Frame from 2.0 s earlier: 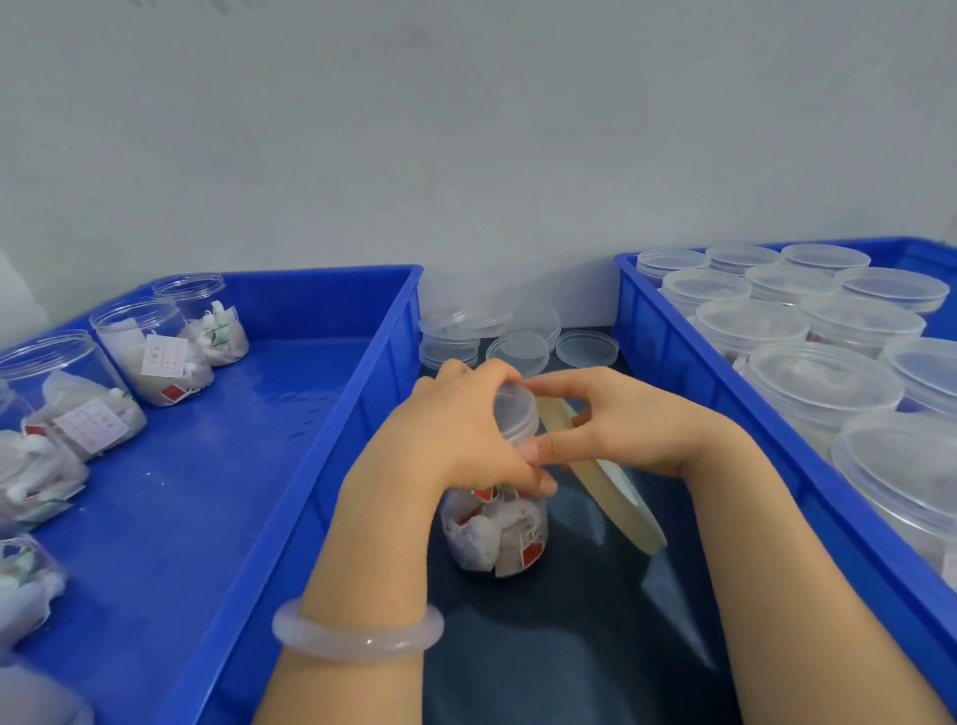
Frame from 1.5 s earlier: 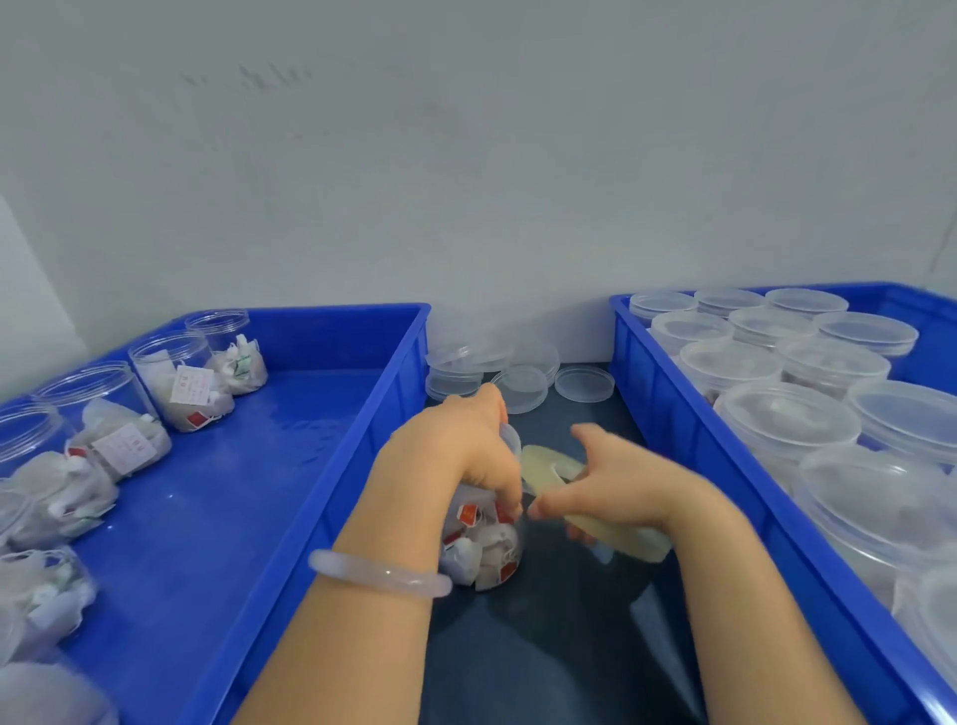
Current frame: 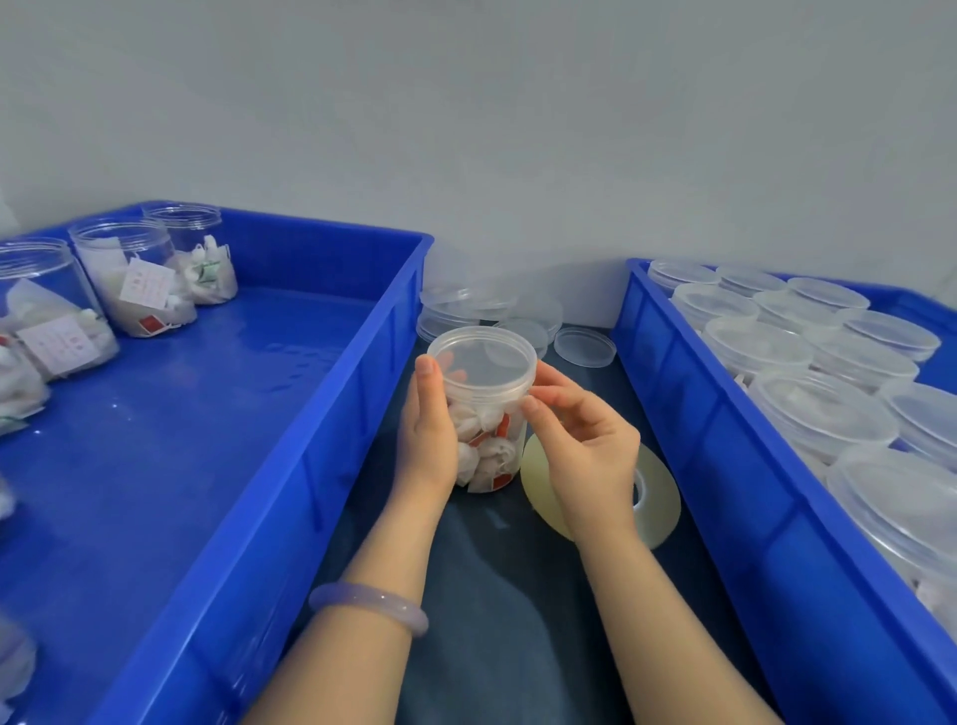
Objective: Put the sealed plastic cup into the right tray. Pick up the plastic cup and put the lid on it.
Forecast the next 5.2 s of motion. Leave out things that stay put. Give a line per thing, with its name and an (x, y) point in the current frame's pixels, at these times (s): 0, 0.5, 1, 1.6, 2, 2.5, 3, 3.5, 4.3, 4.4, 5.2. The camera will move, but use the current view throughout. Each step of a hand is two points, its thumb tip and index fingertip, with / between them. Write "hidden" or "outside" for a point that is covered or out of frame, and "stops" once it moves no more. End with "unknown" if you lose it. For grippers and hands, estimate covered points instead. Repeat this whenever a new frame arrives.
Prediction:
clear lidded cup of red-tagged tea bags: (483, 411) (488, 416) (489, 414) (490, 414) (486, 419) (477, 422) (889, 164) outside (945, 382) stops
clear labelled cup of tea bags: (136, 280) (136, 280) (136, 280) (136, 280) (136, 280) (136, 280) (136, 280) (136, 280) (136, 280) (136, 280) (109, 253)
left hand: (422, 357)/(457, 353) (428, 357)/(465, 347) (424, 359)/(463, 351) (424, 364)/(461, 353) (423, 365)/(472, 361) (420, 363)/(478, 367) (924, 36)/(946, 57) outside (669, 312)/(662, 301) (568, 282)/(568, 265) (165, 294)/(133, 216)
right hand: (523, 404)/(524, 395) (508, 420)/(540, 388) (538, 407)/(528, 408) (539, 396)/(532, 400) (534, 316)/(518, 318) (506, 329)/(514, 321) outside outside (800, 289)/(830, 277) (647, 267)/(666, 247) (237, 341)/(234, 310)

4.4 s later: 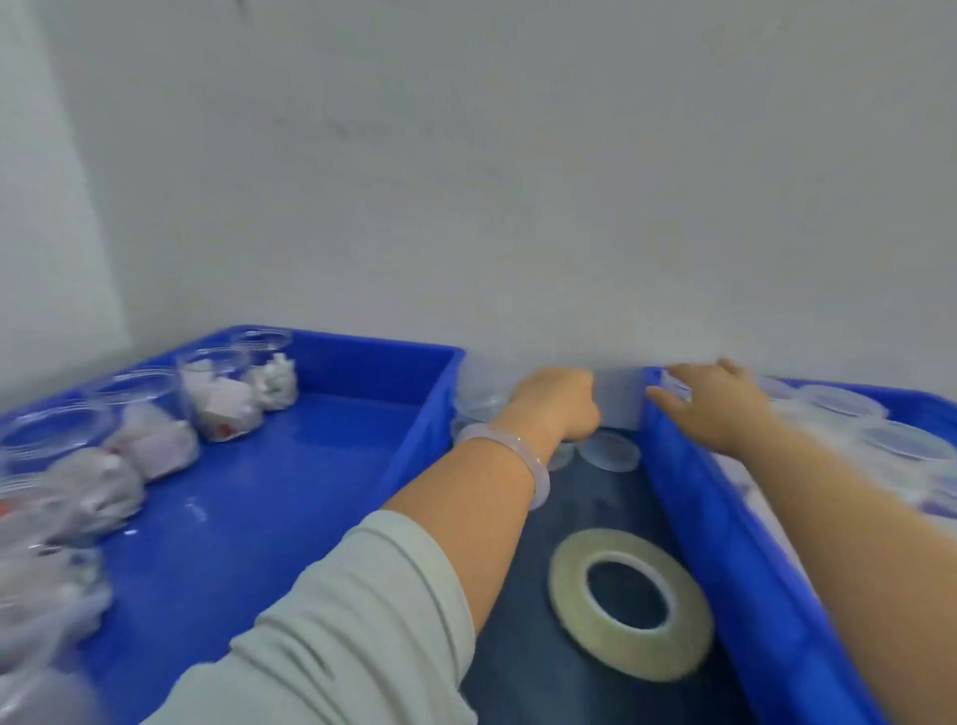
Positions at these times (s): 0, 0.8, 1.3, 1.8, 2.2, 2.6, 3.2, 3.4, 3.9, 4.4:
clear labelled cup of tea bags: (220, 393) (202, 376) (334, 349) (514, 480) (508, 497) (509, 508) (505, 546) (501, 542) (501, 545) (502, 554)
clear round plastic lid: (543, 444) (543, 444) (543, 444) (543, 444) (543, 450) (542, 457) (496, 472) (499, 486) (496, 476) (490, 490)
left hand: (582, 401)/(583, 384) (243, 408)/(227, 346) (349, 310)/(345, 314) (514, 446)/(490, 423) (496, 449)/(487, 426) (476, 443)/(484, 424) (451, 466)/(500, 494) (448, 471)/(500, 458) (476, 493)/(489, 500) (446, 482)/(482, 524)
right hand: (652, 387)/(671, 367) (299, 454)/(298, 425) (289, 364)/(397, 322) (508, 510)/(530, 477) (540, 474)/(548, 451) (560, 424)/(555, 450) (443, 489)/(468, 430) (470, 473)/(473, 429) (442, 476)/(493, 454) (456, 540)/(466, 447)

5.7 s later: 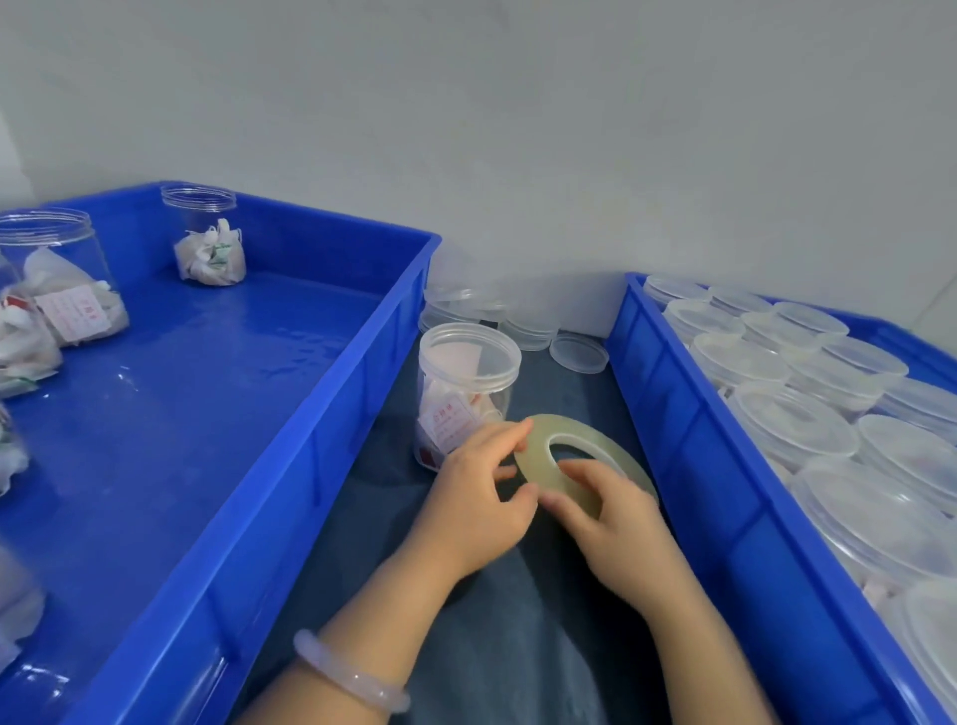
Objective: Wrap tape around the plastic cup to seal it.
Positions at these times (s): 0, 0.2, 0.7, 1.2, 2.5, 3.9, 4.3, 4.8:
roll of clear yellowish tape: (585, 468) (581, 444) (569, 444) (575, 451) (536, 390) (548, 379) (597, 419) (606, 445)
clear labelled cup of tea bags: (464, 399) (464, 399) (464, 399) (464, 399) (461, 388) (476, 420) (478, 430) (492, 436)
clear round plastic lid: (470, 353) (470, 353) (470, 353) (470, 353) (464, 343) (474, 354) (479, 361) (498, 362)
left hand: (537, 483)/(537, 423) (563, 483)/(541, 408) (530, 457)/(538, 428) (501, 420)/(512, 430) (515, 402)/(465, 345) (485, 392)/(457, 349) (504, 408)/(461, 351) (516, 396)/(469, 332)
right hand: (534, 492)/(549, 454) (581, 458)/(571, 419) (544, 484)/(541, 431) (512, 455)/(528, 386) (487, 377)/(489, 391) (495, 381)/(509, 337) (513, 398)/(507, 360) (510, 389)/(512, 365)

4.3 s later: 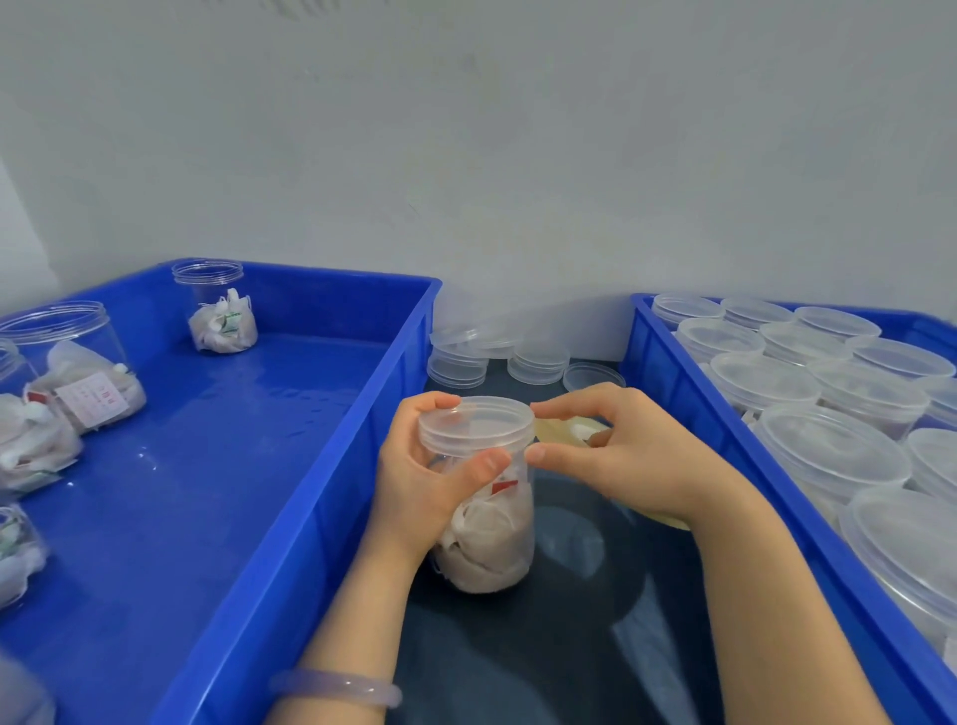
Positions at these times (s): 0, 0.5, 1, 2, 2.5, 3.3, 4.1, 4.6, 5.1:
roll of clear yellowish tape: (613, 463) (626, 492) (625, 494) (578, 522) (624, 517) (628, 500) (617, 505) (618, 500) (602, 518)
clear labelled cup of tea bags: (481, 496) (494, 505) (483, 498) (468, 502) (469, 504) (468, 496) (476, 501) (478, 513) (475, 517)
clear round plastic lid: (477, 422) (495, 422) (484, 420) (460, 427) (469, 433) (465, 422) (476, 434) (474, 443) (471, 442)
left hand: (511, 464)/(463, 404) (520, 453)/(471, 383) (499, 444)/(464, 389) (501, 433)/(445, 393) (488, 446)/(456, 392) (501, 447)/(435, 385) (518, 476)/(458, 400) (509, 480)/(476, 424) (521, 480)/(460, 399)
right hand: (519, 453)/(511, 410) (515, 443)/(516, 416) (517, 466)/(512, 403) (487, 481)/(469, 434) (501, 470)/(481, 445) (528, 466)/(513, 429) (508, 486)/(495, 446) (510, 485)/(499, 419) (496, 477)/(480, 442)

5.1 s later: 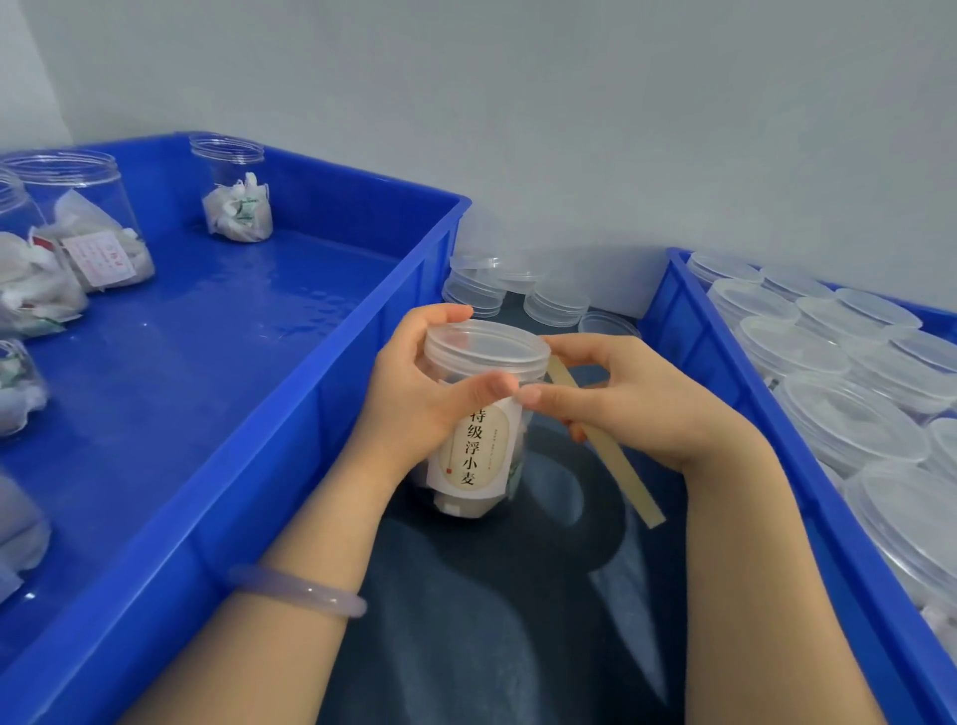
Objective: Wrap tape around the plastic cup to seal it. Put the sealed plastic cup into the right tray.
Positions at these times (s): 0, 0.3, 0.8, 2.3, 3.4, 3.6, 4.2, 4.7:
roll of clear yellowish tape: (606, 444) (610, 450) (623, 444) (599, 476) stops
clear labelled cup of tea bags: (478, 422) (481, 421) (497, 429) (494, 362) (497, 363) (499, 370) (511, 380) (498, 388)
clear round plastic lid: (486, 347) (489, 354) (543, 354) (499, 311) (502, 314) (507, 321) (516, 323) (507, 327)
left hand: (534, 388)/(480, 307) (506, 389)/(478, 325) (566, 431)/(559, 318) (444, 307)/(472, 307) (446, 314)/(480, 309) (445, 317)/(486, 316) (505, 264)/(512, 275) (488, 313)/(501, 315)
right hand: (506, 386)/(493, 352) (534, 392)/(510, 348) (535, 376)/(522, 343) (529, 350)/(541, 319) (553, 346)/(547, 341) (548, 351)/(553, 348) (564, 288)/(532, 303) (551, 330)/(542, 307)

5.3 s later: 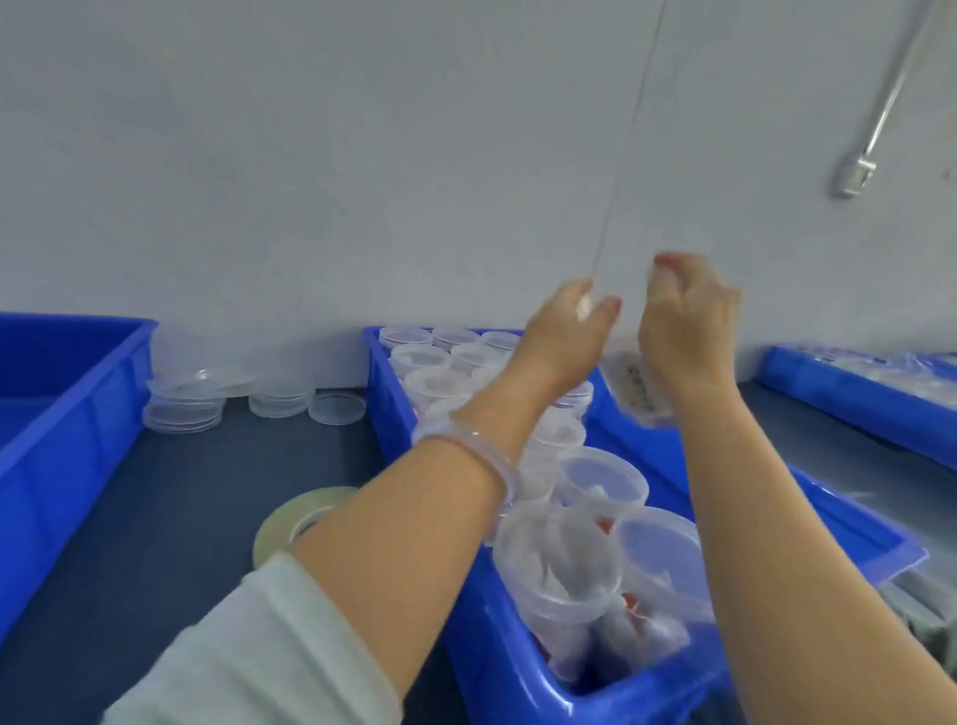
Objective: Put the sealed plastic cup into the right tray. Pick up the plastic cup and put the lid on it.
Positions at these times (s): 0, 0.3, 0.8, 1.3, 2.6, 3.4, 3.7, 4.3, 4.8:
clear labelled cup of tea bags: (631, 359) (610, 444) hidden hidden hidden hidden hidden hidden hidden
clear cup of tea bags with paper slip: outside outside outside outside (231, 450) (217, 464) (211, 494) (219, 507) (205, 507)
clear round plastic lid: (625, 296) (611, 417) hidden hidden hidden hidden hidden hidden hidden
clear round plastic lid: (336, 408) (336, 408) (336, 408) (336, 408) (334, 406) (219, 413) (206, 432) (206, 448) (212, 445)
left hand: (615, 304)/(596, 293) (599, 430)/(596, 431) unknown
right hand: (665, 274)/(652, 256) (619, 423)/(609, 427) (499, 360)/(514, 351) outside (309, 433)/(322, 409) (218, 377)/(204, 375) (110, 461)/(168, 388) (123, 487)/(128, 418) (131, 481)/(178, 402)

